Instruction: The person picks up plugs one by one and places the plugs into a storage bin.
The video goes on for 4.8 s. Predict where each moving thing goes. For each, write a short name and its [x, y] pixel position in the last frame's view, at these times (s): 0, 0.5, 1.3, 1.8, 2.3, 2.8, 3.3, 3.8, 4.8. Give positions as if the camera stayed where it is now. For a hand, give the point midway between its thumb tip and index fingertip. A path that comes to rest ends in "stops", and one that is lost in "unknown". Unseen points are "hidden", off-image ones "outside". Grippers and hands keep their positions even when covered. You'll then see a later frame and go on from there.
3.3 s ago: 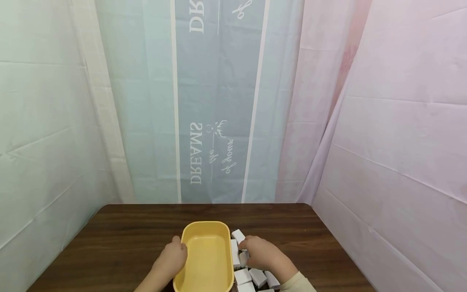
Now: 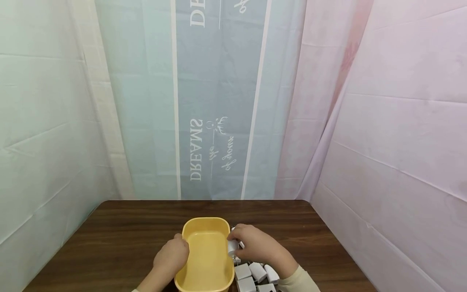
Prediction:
small white charger plug: [233, 247] [222, 256] [219, 268] [219, 271] [219, 274] [219, 274] [218, 275] [219, 275] [223, 276]
right hand: [235, 250] [223, 260] [221, 275] [219, 279] [218, 283] [218, 284] [218, 284] [217, 280] [233, 239]

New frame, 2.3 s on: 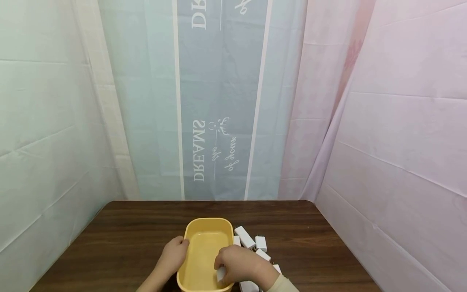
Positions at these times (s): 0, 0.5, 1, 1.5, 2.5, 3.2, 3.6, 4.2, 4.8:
right hand: [220, 283] [220, 284] [220, 284] [219, 280] [235, 240] [248, 235] [252, 234] [258, 237] [258, 243]

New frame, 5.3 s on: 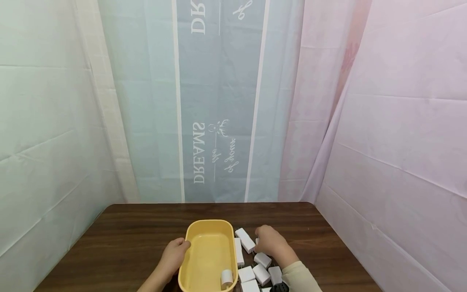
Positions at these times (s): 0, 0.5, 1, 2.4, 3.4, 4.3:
white charger plug: [258, 242] [259, 243] [259, 241] [258, 242] [256, 235] [247, 233]
right hand: [260, 246] [261, 247] [262, 247] [263, 249] [260, 243] [249, 239]

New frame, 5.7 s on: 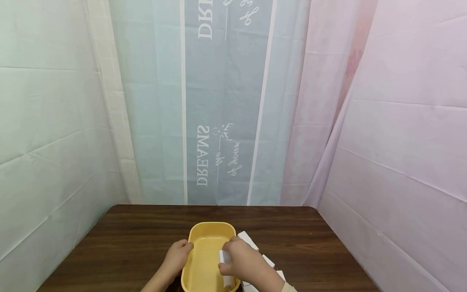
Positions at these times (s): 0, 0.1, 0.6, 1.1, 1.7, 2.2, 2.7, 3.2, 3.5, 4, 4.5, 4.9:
white charger plug: [225, 257] [223, 259] [217, 267] [215, 274] [214, 278] [215, 278] stops
right hand: [224, 266] [222, 267] [218, 278] [218, 285] [216, 289] [218, 289] [220, 290] [220, 282] [219, 275] [225, 261] [237, 255] [244, 253]

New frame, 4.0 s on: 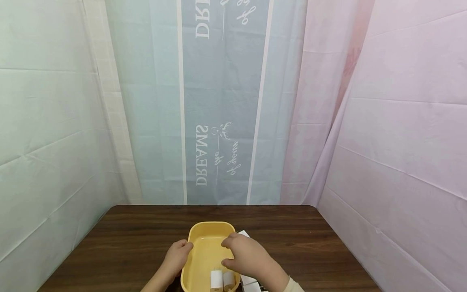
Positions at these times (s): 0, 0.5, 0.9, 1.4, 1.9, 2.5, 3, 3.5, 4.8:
right hand: [225, 260] [236, 253] [244, 252] [253, 254] [259, 256] [264, 261] stops

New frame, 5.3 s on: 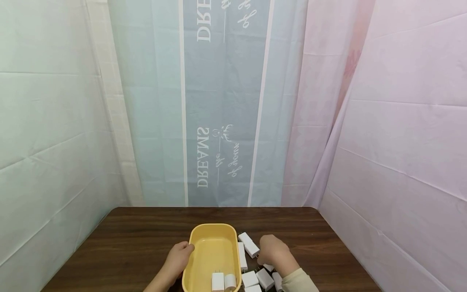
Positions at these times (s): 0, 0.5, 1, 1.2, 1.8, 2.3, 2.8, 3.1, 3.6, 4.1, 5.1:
white charger plug: [267, 266] [262, 260] [252, 248] [249, 249] [236, 249] [220, 257] [208, 266] [202, 271] [197, 277] [193, 281] [194, 283]
right hand: [267, 264] [263, 260] [259, 258] [257, 258] [243, 260] [227, 267] [214, 277] [208, 282] [202, 286] [199, 288] [199, 289]

